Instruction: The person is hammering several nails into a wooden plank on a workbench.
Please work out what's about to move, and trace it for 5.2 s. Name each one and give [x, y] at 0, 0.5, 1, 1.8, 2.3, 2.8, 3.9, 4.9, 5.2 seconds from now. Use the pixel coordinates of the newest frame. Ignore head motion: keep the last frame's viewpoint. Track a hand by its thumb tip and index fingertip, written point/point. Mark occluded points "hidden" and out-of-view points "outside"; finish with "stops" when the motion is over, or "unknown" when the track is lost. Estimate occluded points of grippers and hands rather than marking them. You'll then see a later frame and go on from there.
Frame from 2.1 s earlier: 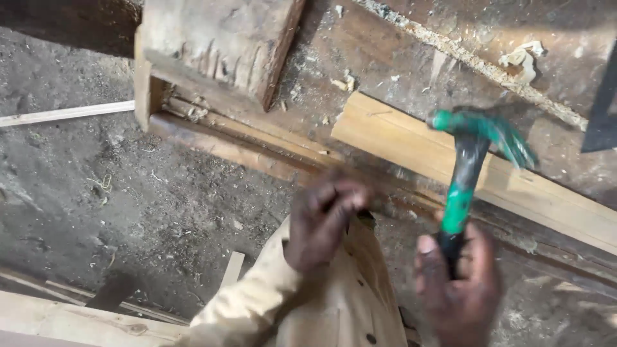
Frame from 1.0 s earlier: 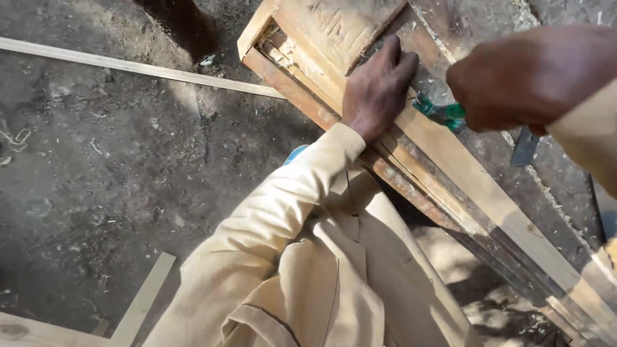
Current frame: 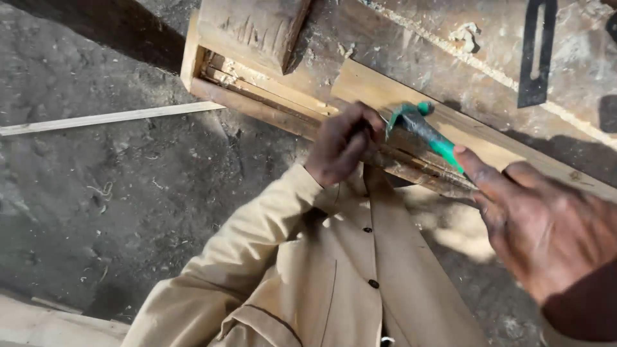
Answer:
green and black claw hammer: [436, 143] [446, 153] [463, 115] [409, 125] [395, 115] [405, 116] [411, 145] [384, 153] [378, 151]
thin steel nail: hidden hidden hidden hidden hidden hidden [375, 163] [361, 112] [356, 95]
left hand: [364, 131]/[376, 128] [378, 142]/[399, 125] [372, 114]/[376, 110] [366, 75]/[366, 70] [364, 74]/[363, 70] [364, 74]/[362, 74] [368, 168]/[374, 164] [350, 94]/[352, 95] [351, 94]/[356, 95]
right hand: [481, 202]/[461, 148] [486, 214]/[474, 164] [456, 163]/[477, 127] [394, 174]/[418, 132] [387, 163]/[407, 119] [390, 170]/[414, 129] [375, 168]/[368, 174] [371, 199]/[392, 162] [368, 197]/[385, 164]

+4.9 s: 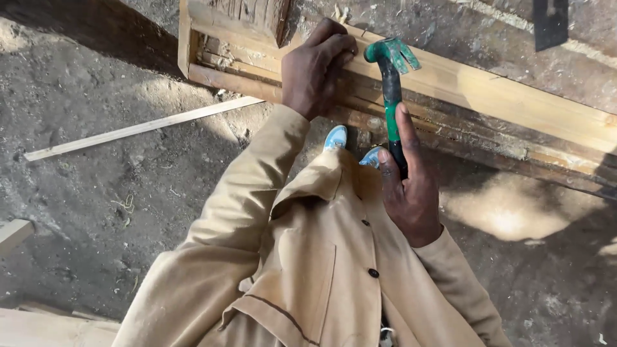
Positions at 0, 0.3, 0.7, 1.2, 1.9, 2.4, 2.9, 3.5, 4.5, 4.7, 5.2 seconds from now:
green and black claw hammer: [392, 101] [386, 99] [383, 94] [386, 95] [433, 107] [424, 137] [448, 132] [501, 124] [494, 142] [483, 139] [496, 139]
thin steel nail: [364, 67] [358, 50] hidden hidden [365, 59] stops
left hand: [350, 49]/[353, 50] [352, 49]/[357, 49] [351, 50]/[356, 46] [350, 55]/[358, 51] [306, 37]/[319, 32] [413, 113]/[443, 137] [438, 146]/[448, 143] [445, 144]/[448, 139] [455, 79]/[454, 83] [432, 88]/[453, 79] [452, 94]/[452, 81]
right hand: [383, 153]/[402, 111] [380, 151]/[394, 113] [377, 148]/[392, 109] [381, 148]/[396, 112] [411, 155]/[458, 118] [407, 178]/[423, 167] [427, 171]/[426, 171] [463, 163]/[471, 156] [468, 184]/[502, 151] [458, 182]/[488, 151] [462, 183]/[497, 158]

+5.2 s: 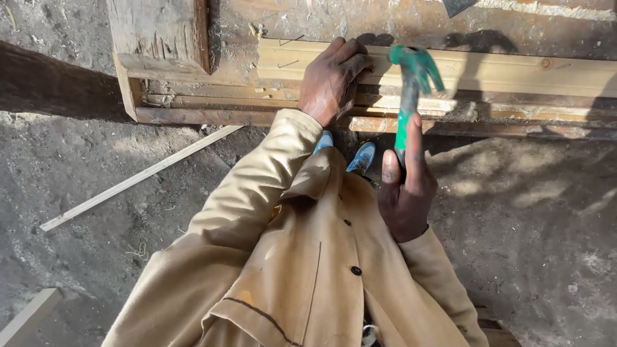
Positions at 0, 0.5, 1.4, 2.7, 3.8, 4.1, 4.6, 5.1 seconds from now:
green and black claw hammer: [408, 106] [411, 96] [554, 144] [590, 133] [605, 113] outside outside outside
thin steel nail: hidden hidden [512, 163] [517, 83] hidden hidden hidden hidden
left hand: [374, 75]/[370, 63] [361, 85]/[361, 56] [511, 161]/[509, 152] [508, 82]/[514, 84] [527, 99]/[528, 70] outside outside outside
right hand: [391, 156]/[415, 124] [400, 147]/[416, 106] [513, 173]/[508, 169] [591, 172]/[600, 132] [594, 165]/[606, 130] outside outside outside

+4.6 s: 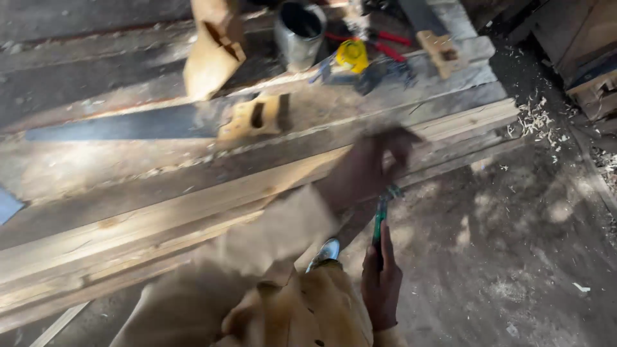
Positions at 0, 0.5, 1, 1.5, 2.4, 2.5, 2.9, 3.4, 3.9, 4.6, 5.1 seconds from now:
green and black claw hammer: [381, 220] [458, 198] [488, 176] [414, 127] [265, 216] [259, 218] [250, 213] [208, 232] [195, 228] stops
thin steel nail: hidden hidden hidden hidden [267, 249] [266, 251] [242, 250] [200, 199] [198, 195] stops
left hand: [395, 156]/[413, 147] [416, 52]/[415, 46] [393, 44]/[398, 44] [382, 146]/[391, 142] [259, 256]/[259, 266] [254, 251]/[256, 262] [223, 248]/[227, 250] [192, 202]/[193, 204] [189, 202]/[191, 204] stops
right hand: [372, 250]/[384, 219] [458, 227]/[461, 205] [485, 205]/[488, 182] [389, 165]/[391, 163] [255, 257]/[256, 263] [252, 260]/[252, 266] [238, 255]/[241, 248] [224, 267]/[217, 235] [214, 267]/[205, 234] [209, 263]/[200, 233] [215, 262]/[207, 234]

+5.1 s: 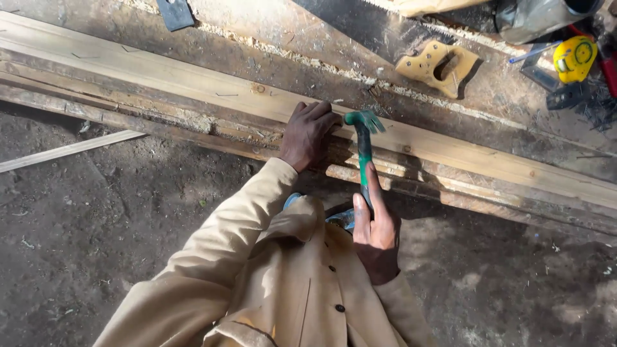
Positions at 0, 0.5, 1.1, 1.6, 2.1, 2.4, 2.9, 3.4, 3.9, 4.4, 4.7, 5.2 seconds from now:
green and black claw hammer: [364, 154] [372, 154] [433, 200] [496, 244] [594, 250] [597, 248] [590, 229] [607, 224] [595, 224] [606, 226] outside [604, 212]
thin steel nail: hidden hidden hidden [448, 251] [520, 214] [547, 185] [539, 181] [533, 178] [530, 177] [526, 172] [523, 169] [519, 164]
left hand: [342, 126]/[339, 126] [339, 133]/[340, 129] [413, 215]/[410, 235] [445, 259]/[445, 256] [517, 222]/[520, 223] [547, 184]/[548, 185] [539, 180]/[539, 182] [528, 186]/[533, 185] [529, 182]/[529, 180] [502, 195]/[532, 163] [509, 181]/[528, 158] outside
right hand: [359, 200]/[370, 170] [365, 199]/[375, 165] [405, 230]/[406, 234] [460, 252]/[451, 263] [562, 276]/[586, 260] [575, 280]/[602, 257] [572, 263]/[593, 241] [584, 259]/[609, 235] [580, 259]/[597, 234] [589, 257]/[613, 232] [606, 248]/outside [579, 234]/[575, 238]

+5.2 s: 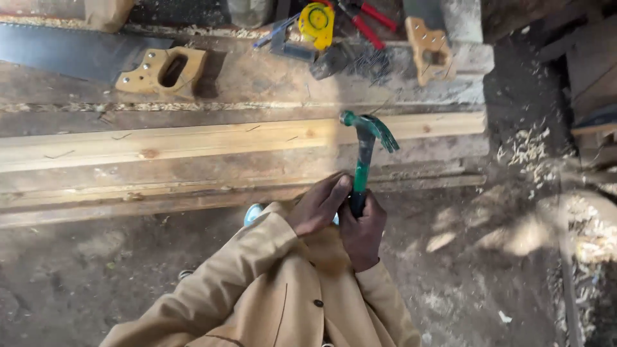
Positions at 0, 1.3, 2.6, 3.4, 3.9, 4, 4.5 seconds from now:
green and black claw hammer: [362, 166] [503, 159] [489, 154] [493, 154] [525, 167] [537, 174] [505, 174]
thin steel nail: hidden [452, 155] [428, 127] [426, 130] hidden hidden hidden
left hand: [343, 177]/[364, 187] [461, 154]/[461, 151] [428, 129]/[427, 129] [428, 130]/[426, 133] [423, 139]/[423, 137] [446, 147]/[444, 141] [515, 194]/[517, 196]
right hand: [349, 195]/[349, 199] [488, 189]/[482, 192] [492, 186]/[491, 157] [485, 188]/[492, 162] [514, 195]/[516, 180] [507, 195]/[505, 189] [491, 198]/[496, 214]

